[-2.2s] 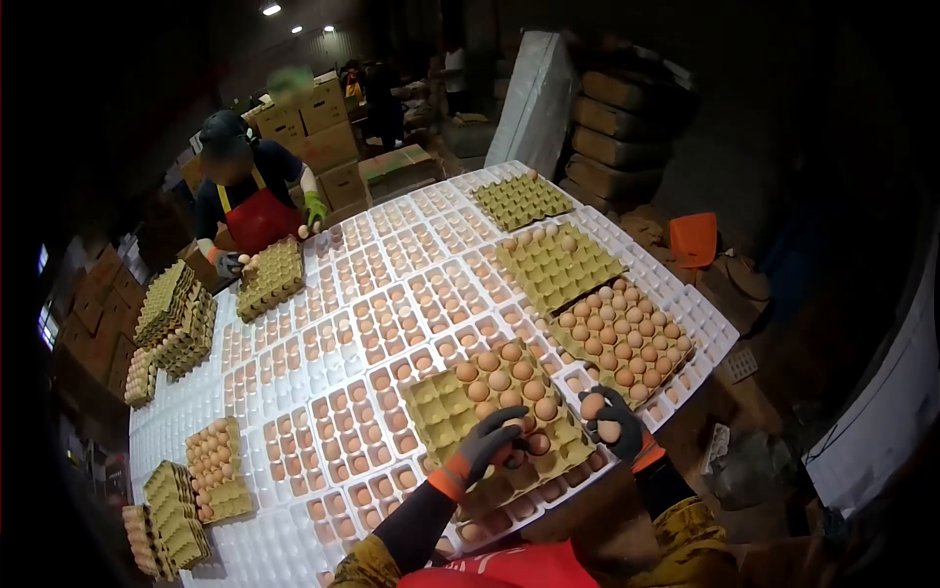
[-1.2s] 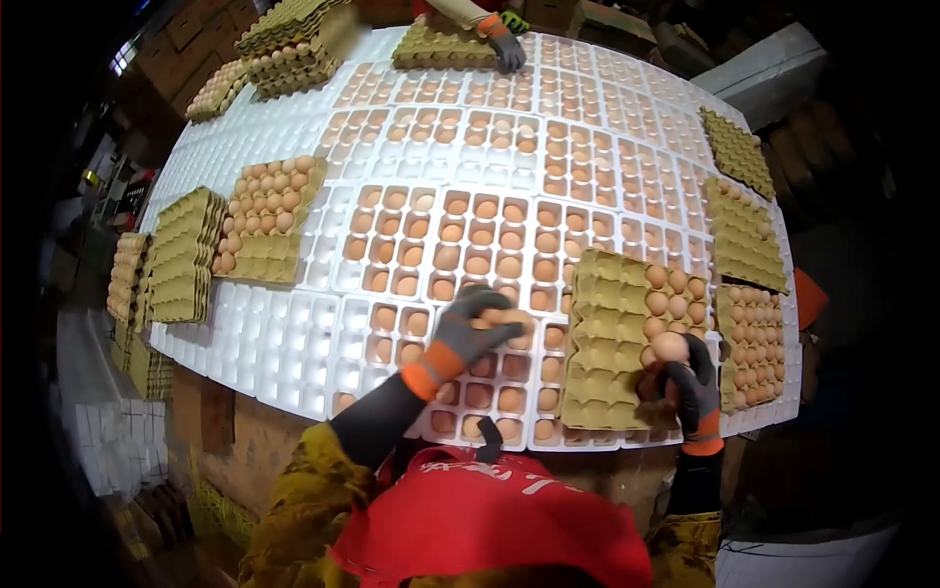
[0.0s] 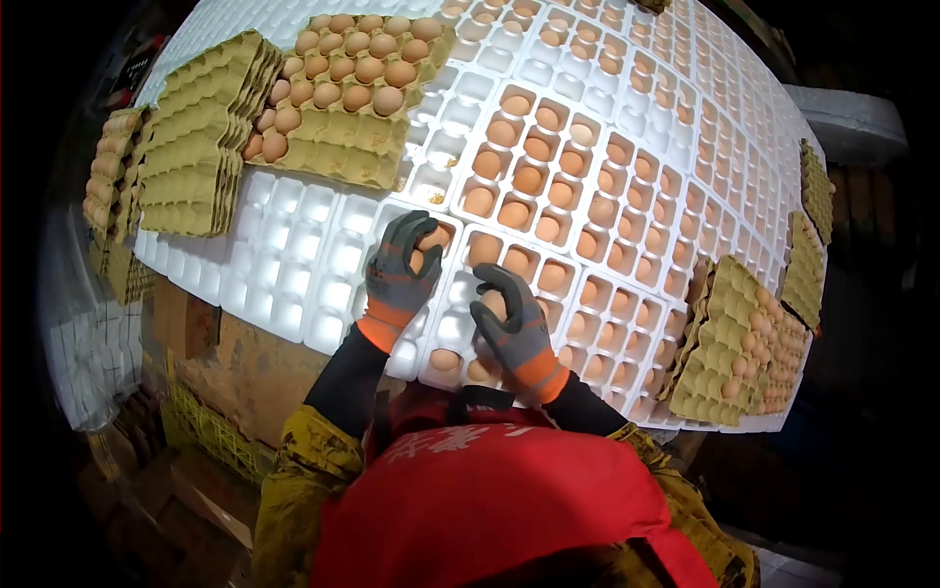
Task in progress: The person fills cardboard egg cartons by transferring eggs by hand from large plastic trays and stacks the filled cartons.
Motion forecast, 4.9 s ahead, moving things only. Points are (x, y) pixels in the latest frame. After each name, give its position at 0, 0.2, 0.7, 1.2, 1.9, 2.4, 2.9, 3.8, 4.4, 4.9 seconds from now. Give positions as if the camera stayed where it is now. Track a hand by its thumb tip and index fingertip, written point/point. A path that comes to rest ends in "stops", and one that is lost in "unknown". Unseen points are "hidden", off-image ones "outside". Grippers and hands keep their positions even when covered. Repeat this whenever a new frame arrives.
handful of brown eggs: (493, 304) (482, 301) (454, 293) (424, 284) hidden hidden hidden hidden hidden hidden
handful of brown eggs: hidden hidden hidden hidden hidden (762, 375) (759, 350) (748, 358) (358, 354) (391, 337)
handful of brown eggs: hidden hidden hidden hidden hidden (780, 410) (768, 392) (776, 421) (518, 355) (467, 352)
left hand: (434, 250)/(429, 223) (433, 240)/(429, 216) (409, 237)/(405, 207) (376, 231)/(373, 201) (746, 395)/(765, 384) (771, 376)/(769, 364) (757, 352)/(768, 341) (744, 373)/(752, 344) (373, 365)/(351, 338) (391, 362)/(399, 328)
right hand: (476, 312)/(484, 273) (469, 284)/(467, 261) (454, 301)/(446, 268) (424, 295)/(421, 271) (743, 412)/(756, 393) (777, 408)/(785, 391) (764, 397)/(774, 383) (785, 423)/(784, 403) (513, 377)/(528, 339) (477, 349)/(473, 312)

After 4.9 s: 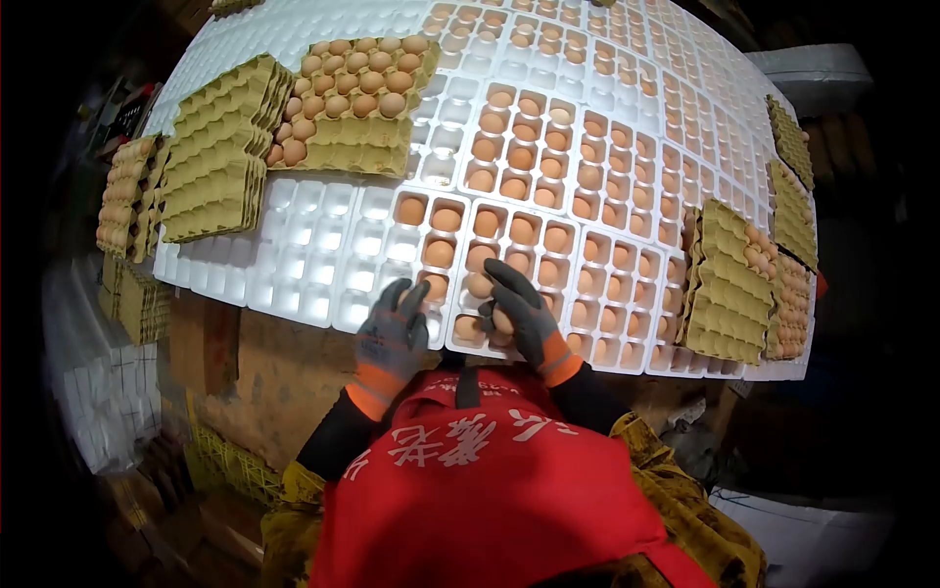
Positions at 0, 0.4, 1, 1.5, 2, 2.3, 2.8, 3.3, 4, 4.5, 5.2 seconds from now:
handful of brown eggs: (419, 294) (369, 327) hidden hidden hidden hidden hidden hidden hidden hidden hidden
handful of brown eggs: (489, 300) (407, 275) hidden hidden hidden hidden hidden hidden hidden hidden hidden
handful of brown eggs: hidden hidden hidden hidden (759, 221) (759, 240) (781, 225) (769, 233) (373, 279) (348, 238) hidden
handful of brown eggs: hidden hidden hidden (785, 276) (776, 265) (806, 281) (799, 265) (796, 283) (439, 168) (454, 122) hidden
left hand: (420, 319)/(425, 283) (382, 325)/(359, 292) (422, 296)/(415, 265) (771, 288)/(782, 268) (762, 226)/(766, 212) (756, 249)/(764, 231) (791, 223)/(780, 216) (775, 248)/(766, 225) (390, 284)/(362, 261) (354, 236)/(345, 210) (477, 103)/(470, 80)
right hand: (497, 294)/(490, 265) (402, 287)/(390, 255) (748, 283)/(755, 260) (786, 282)/(789, 268) (773, 284)/(776, 264) (810, 280)/(810, 261) (795, 267)/(802, 257) (800, 281)/(798, 269) (438, 180)/(444, 153) (454, 98)/(456, 81) (641, 235)/(636, 213)

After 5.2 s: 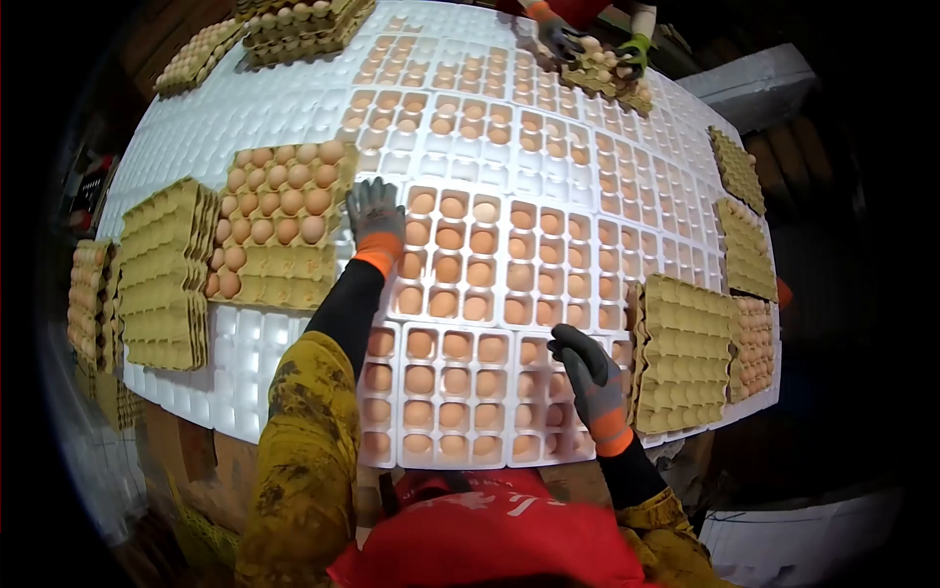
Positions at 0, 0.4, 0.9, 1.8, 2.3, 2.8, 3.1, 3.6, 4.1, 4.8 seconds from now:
green cardboard egg tray: (684, 356) (663, 358) (617, 245) (170, 277) (157, 274) (149, 289) stops
stack of empty cardboard egg trays: (169, 275) (169, 275) (169, 275) (169, 275) (159, 277) (153, 293) stops
left hand: (399, 210)/(390, 184) (627, 394)/(619, 366) (561, 389)/(539, 337) (124, 333)/(120, 325) (138, 358)/(149, 340) (152, 373)/(144, 358) (229, 371)/(219, 347) (317, 464)/(311, 441) (391, 486)/(391, 465) (435, 476)/(440, 461)
right hand: (568, 356)/(562, 331) (727, 382)/(736, 374) (700, 352)/(717, 305) (169, 342)/(187, 286) (158, 330)/(187, 282) (323, 361)/(327, 325) (483, 457)/(495, 426) (498, 456)/(506, 423) (502, 453)/(507, 422) (514, 448)/(513, 427)

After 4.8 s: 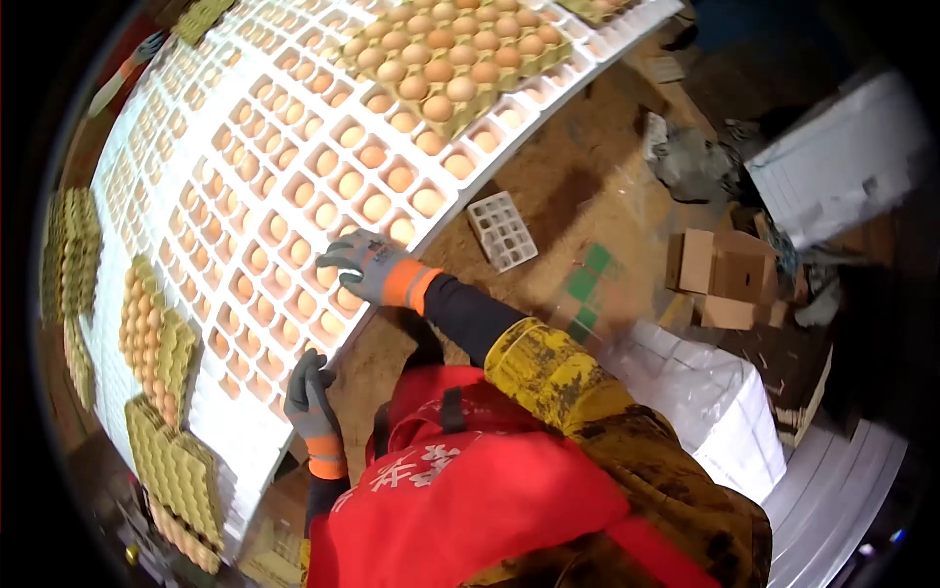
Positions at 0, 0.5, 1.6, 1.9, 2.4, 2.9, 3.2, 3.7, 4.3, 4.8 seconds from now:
handful of brown eggs: hidden hidden (128, 360) (128, 338) (123, 317) (178, 152) hidden hidden hidden hidden
handful of brown eggs: hidden hidden (130, 319) (125, 303) (122, 283) (192, 111) (212, 95) hidden hidden hidden
handful of brown eggs: hidden hidden hidden hidden hidden hidden hidden hidden (135, 402) (134, 364)
handful of brown eggs: hidden hidden hidden hidden hidden hidden hidden hidden (134, 353) (125, 326)
left hand: (309, 370)/(309, 353) (219, 374)/(217, 359) (131, 352)/(123, 341) (125, 339)/(124, 327) (130, 322)/(119, 312) (184, 159)/(173, 157) (178, 161)/(173, 152) (136, 251)/(124, 232) (131, 395)/(128, 387) (134, 367)/(129, 358)
right hand: (344, 279)/(325, 263) (329, 276)/(318, 259) (131, 305)/(128, 290) (131, 301)/(126, 287) (129, 289)/(129, 272) (197, 121)/(200, 104) (210, 88)/(209, 86) (173, 137)/(165, 131) (135, 357)/(129, 348) (125, 331)/(119, 314)

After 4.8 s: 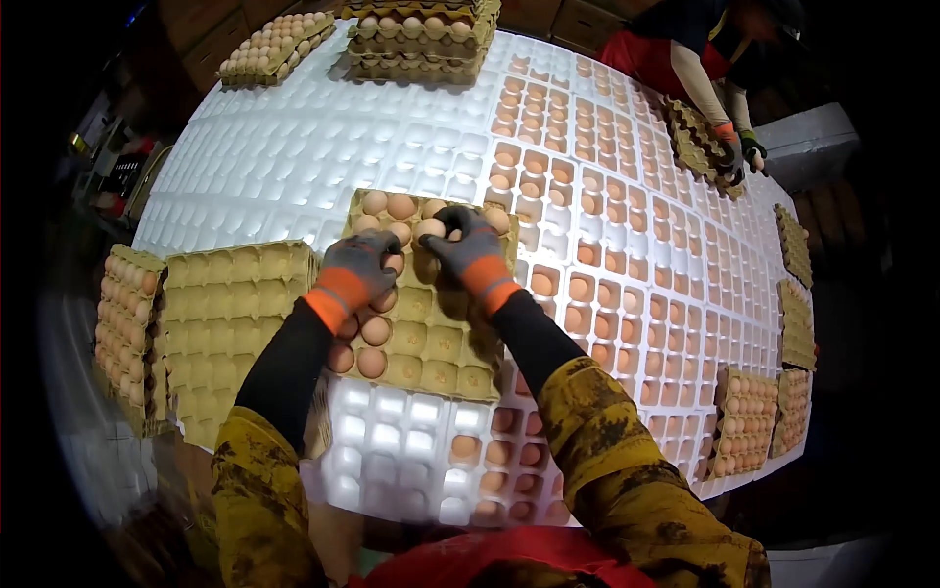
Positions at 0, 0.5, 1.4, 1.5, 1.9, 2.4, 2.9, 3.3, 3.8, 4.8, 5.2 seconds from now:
handful of brown eggs: (391, 265) (435, 211) (621, 219) (636, 221) hidden hidden hidden hidden hidden hidden hidden
handful of brown eggs: (439, 232) (470, 210) (688, 272) (707, 261) hidden hidden hidden hidden hidden hidden hidden
handful of brown eggs: hidden hidden hidden hidden hidden hidden (353, 343) (382, 330) (444, 288) (539, 181) hidden
handful of brown eggs: hidden hidden hidden hidden hidden hidden hidden (426, 189) (568, 227) (546, 237) (531, 234)
left hand: (390, 269)/(392, 246) (426, 228)/(433, 196) (640, 248)/(635, 224) (634, 232)/(635, 210) (618, 262)/(626, 235) (390, 368)/(367, 353) (364, 342)/(356, 309) (369, 338)/(374, 327) (453, 296)/(442, 263) (548, 193)/(551, 171) (489, 188)/(490, 175)
right hand: (437, 236)/(448, 209) (479, 223)/(485, 199) (693, 251)/(688, 241) (711, 252)/(708, 240) (700, 262)/(702, 248) (396, 252)/(399, 227) (372, 313)/(382, 280) (410, 206)/(412, 176) (551, 234)/(565, 218) (549, 242)/(550, 224) (529, 248)/(534, 217)

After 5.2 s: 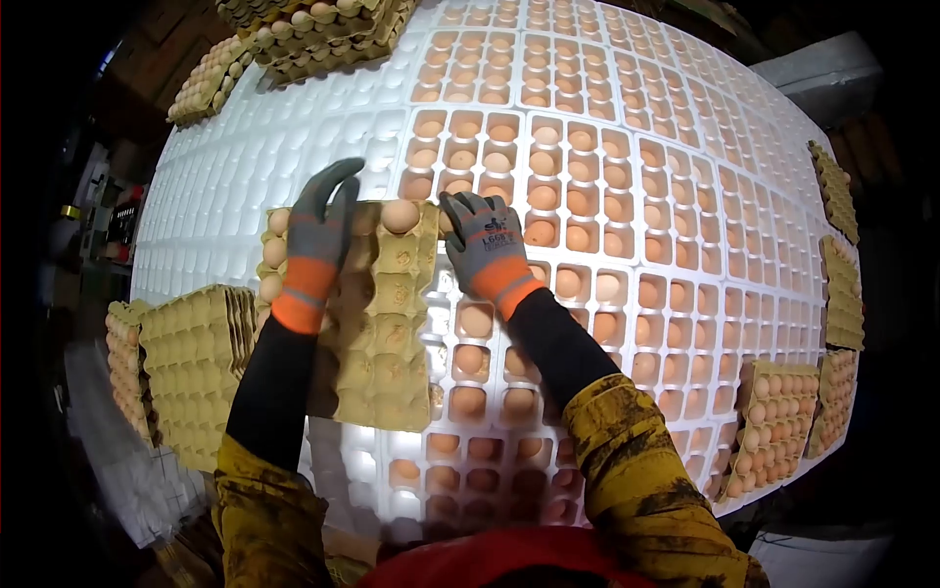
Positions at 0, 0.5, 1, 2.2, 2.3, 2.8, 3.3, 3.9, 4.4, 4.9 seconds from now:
green cardboard egg tray with eggs: (352, 312) (352, 312) (341, 316) (360, 296) (357, 297) (435, 331) (647, 418) stops
brown egg: (399, 215) (395, 214) (550, 349) (428, 334) (418, 340) (574, 402) (730, 451) (434, 277) stops
handful of brown eggs: hidden hidden hidden hidden hidden hidden hidden hidden (612, 374) (632, 345)
left hand: (352, 186)/(359, 167) (312, 408)/(302, 382) (379, 448)/(371, 422) (297, 351)/(249, 326) (296, 308)/(253, 292) (326, 392)/(300, 354) (567, 504)/(558, 471) (469, 521)/(467, 503) (566, 530)/(588, 511) (574, 491)/(588, 469)
right hand: (447, 239)/(448, 199) (386, 237)/(386, 190) (561, 409)/(554, 327) (417, 356)/(436, 332) (402, 359)/(426, 338) (560, 438)/(587, 408) (723, 461)/(737, 444) (462, 331)/(460, 292) (615, 379)/(623, 355) (637, 353)/(640, 317)

